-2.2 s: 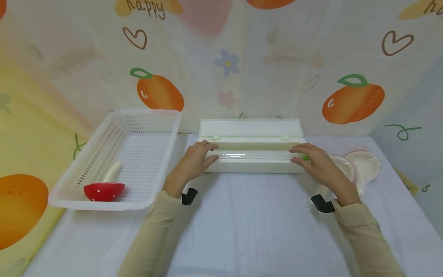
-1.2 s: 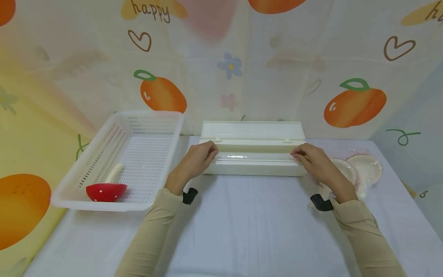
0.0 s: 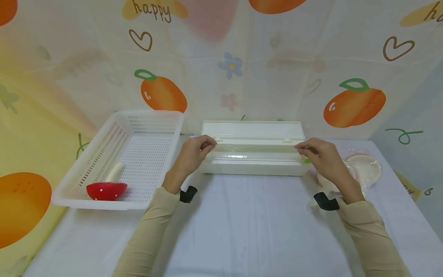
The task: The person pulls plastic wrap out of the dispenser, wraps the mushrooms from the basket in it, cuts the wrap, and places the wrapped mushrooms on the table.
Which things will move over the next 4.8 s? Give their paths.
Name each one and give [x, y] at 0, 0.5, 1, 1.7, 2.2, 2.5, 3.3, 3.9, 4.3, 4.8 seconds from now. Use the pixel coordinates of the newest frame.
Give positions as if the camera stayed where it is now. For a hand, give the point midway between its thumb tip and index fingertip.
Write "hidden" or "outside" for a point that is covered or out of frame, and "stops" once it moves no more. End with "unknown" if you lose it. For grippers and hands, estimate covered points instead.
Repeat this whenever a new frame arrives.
clear plastic wrap sheet: [255, 151] [256, 147] [257, 144] [259, 140] [260, 138] [262, 139] [264, 160] [258, 197] [257, 206] [254, 208]
left hand: [212, 146] [210, 141] [208, 136] [204, 129] [200, 125] [197, 125] [192, 164] [194, 230] [198, 244] [199, 249]
right hand: [293, 150] [297, 144] [301, 139] [312, 133] [321, 133] [327, 134] [337, 169] [317, 235] [308, 256] [296, 261]

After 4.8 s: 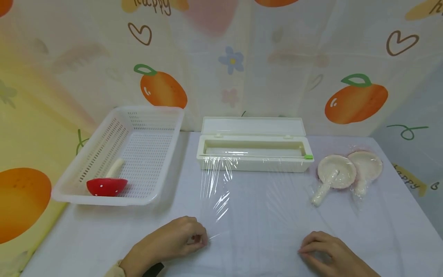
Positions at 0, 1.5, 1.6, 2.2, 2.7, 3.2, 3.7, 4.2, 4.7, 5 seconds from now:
red toy mushroom with white stem: [108, 183] [108, 183] [108, 183] [108, 183] [108, 183] [112, 184] [118, 181] [125, 172] [134, 168] [141, 169]
left hand: [200, 245] [191, 240] [188, 234] [153, 194] [129, 185] [118, 183] [119, 180] [124, 170] [131, 165] [140, 167]
right hand: [296, 256] [300, 250] stops

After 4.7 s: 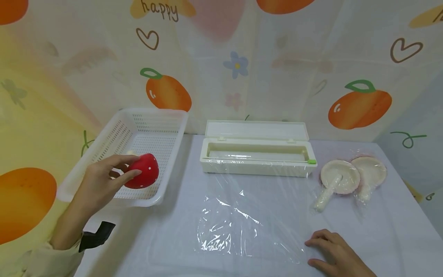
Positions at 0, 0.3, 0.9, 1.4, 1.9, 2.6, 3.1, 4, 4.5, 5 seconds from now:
red toy mushroom with white stem: [141, 168] [149, 170] [182, 179] [212, 186] [249, 196] [265, 199] [268, 202] stops
left hand: [136, 166] [145, 168] [180, 177] [209, 184] [245, 196] [267, 200] [270, 200] [249, 200] [226, 216] [209, 245]

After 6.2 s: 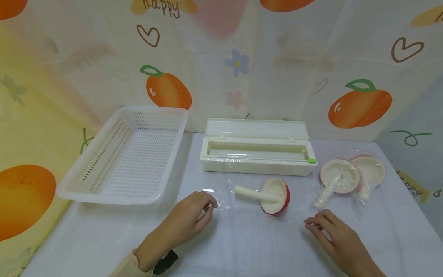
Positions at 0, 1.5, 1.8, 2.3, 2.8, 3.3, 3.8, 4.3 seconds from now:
red toy mushroom with white stem: [270, 196] [271, 183] [270, 185] [270, 185] [272, 182] [275, 177] [277, 172] [275, 172]
clear plastic wrap sheet: [258, 197] [258, 178] [258, 179] [259, 182] [259, 180] [260, 176] [260, 172] [259, 172]
left hand: [209, 206] [226, 162] [235, 168] [239, 187] [239, 180] [240, 179] [241, 173] [243, 177]
right hand: [302, 228] [285, 172] [285, 171] [278, 177] [279, 185] [274, 178] [277, 174] [275, 175]

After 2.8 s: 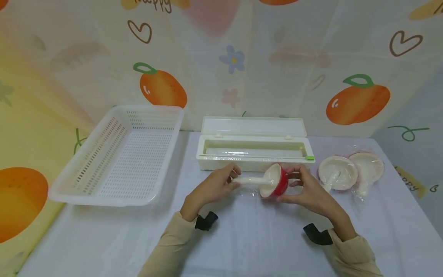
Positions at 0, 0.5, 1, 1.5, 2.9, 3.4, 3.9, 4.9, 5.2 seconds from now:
red toy mushroom with white stem: [270, 181] [272, 176] [274, 170] [273, 170] [277, 148] [278, 151] [274, 170] [264, 188] [265, 187]
clear plastic wrap sheet: [257, 178] [257, 175] [258, 169] [257, 169] [262, 146] [262, 148] [258, 165] [253, 184] [254, 184]
left hand: [236, 179] [238, 178] [238, 172] [240, 176] [238, 153] [235, 158] [231, 177] [234, 194] [236, 194]
right hand: [277, 184] [272, 177] [274, 172] [272, 173] [276, 148] [277, 150] [274, 168] [263, 189] [265, 188]

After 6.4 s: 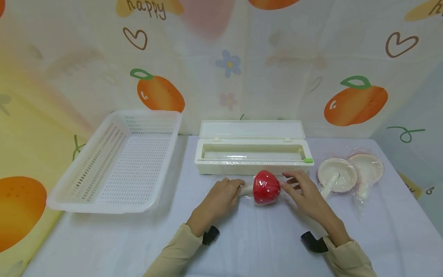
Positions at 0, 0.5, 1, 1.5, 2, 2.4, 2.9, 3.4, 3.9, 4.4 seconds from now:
green slide cutter: [308, 160] [308, 160] [308, 160] [308, 160] [308, 160] [309, 160] [308, 159] [288, 160] [266, 160] [246, 160]
left hand: [239, 187] [240, 181] [257, 163] [284, 161] [297, 154] [304, 159] [301, 159] [283, 160] [261, 161] [241, 160]
right hand: [277, 179] [297, 164] [298, 158] stops

